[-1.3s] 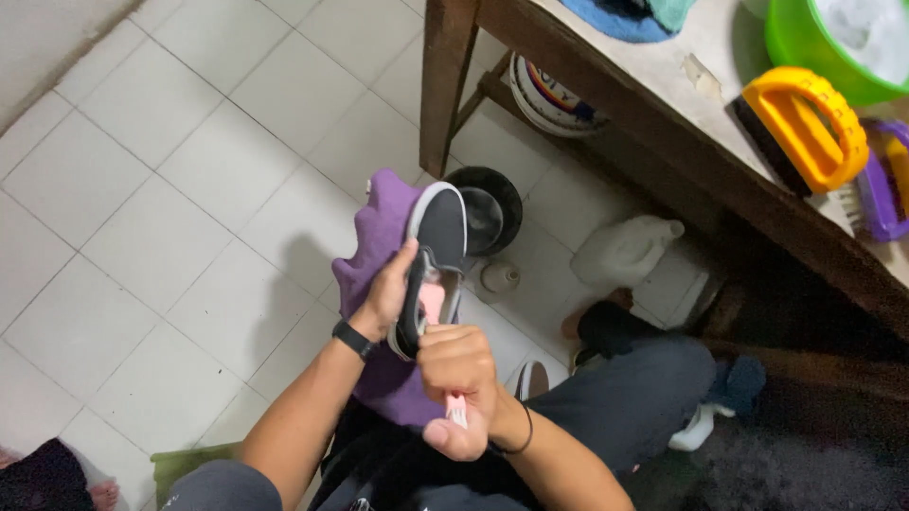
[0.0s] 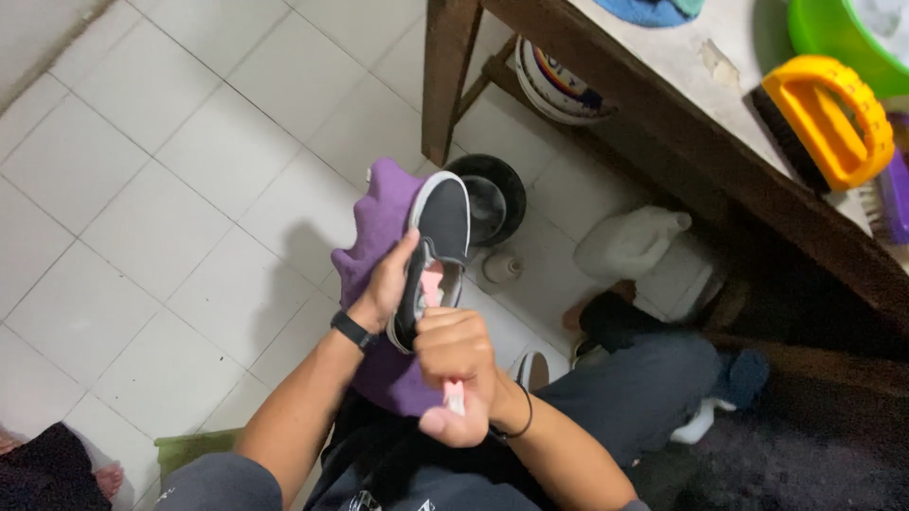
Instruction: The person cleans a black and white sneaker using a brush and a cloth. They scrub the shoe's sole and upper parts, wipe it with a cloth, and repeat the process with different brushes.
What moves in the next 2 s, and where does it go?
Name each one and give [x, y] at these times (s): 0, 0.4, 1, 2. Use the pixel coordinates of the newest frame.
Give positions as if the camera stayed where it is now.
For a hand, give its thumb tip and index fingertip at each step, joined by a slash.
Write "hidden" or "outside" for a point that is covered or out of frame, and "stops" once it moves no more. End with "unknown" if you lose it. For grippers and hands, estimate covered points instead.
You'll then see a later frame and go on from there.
black and white slip-on sneaker: [433, 258] [428, 258] [433, 256] [488, 251]
pink long-handled brush: [443, 341] [443, 309] [450, 313] outside
left hand: [429, 234]/[444, 246] [423, 229]/[436, 235] [415, 225]/[445, 244] [451, 223]/[520, 243]
right hand: [413, 423]/[450, 394] [408, 348]/[441, 343] [416, 327]/[452, 333] outside

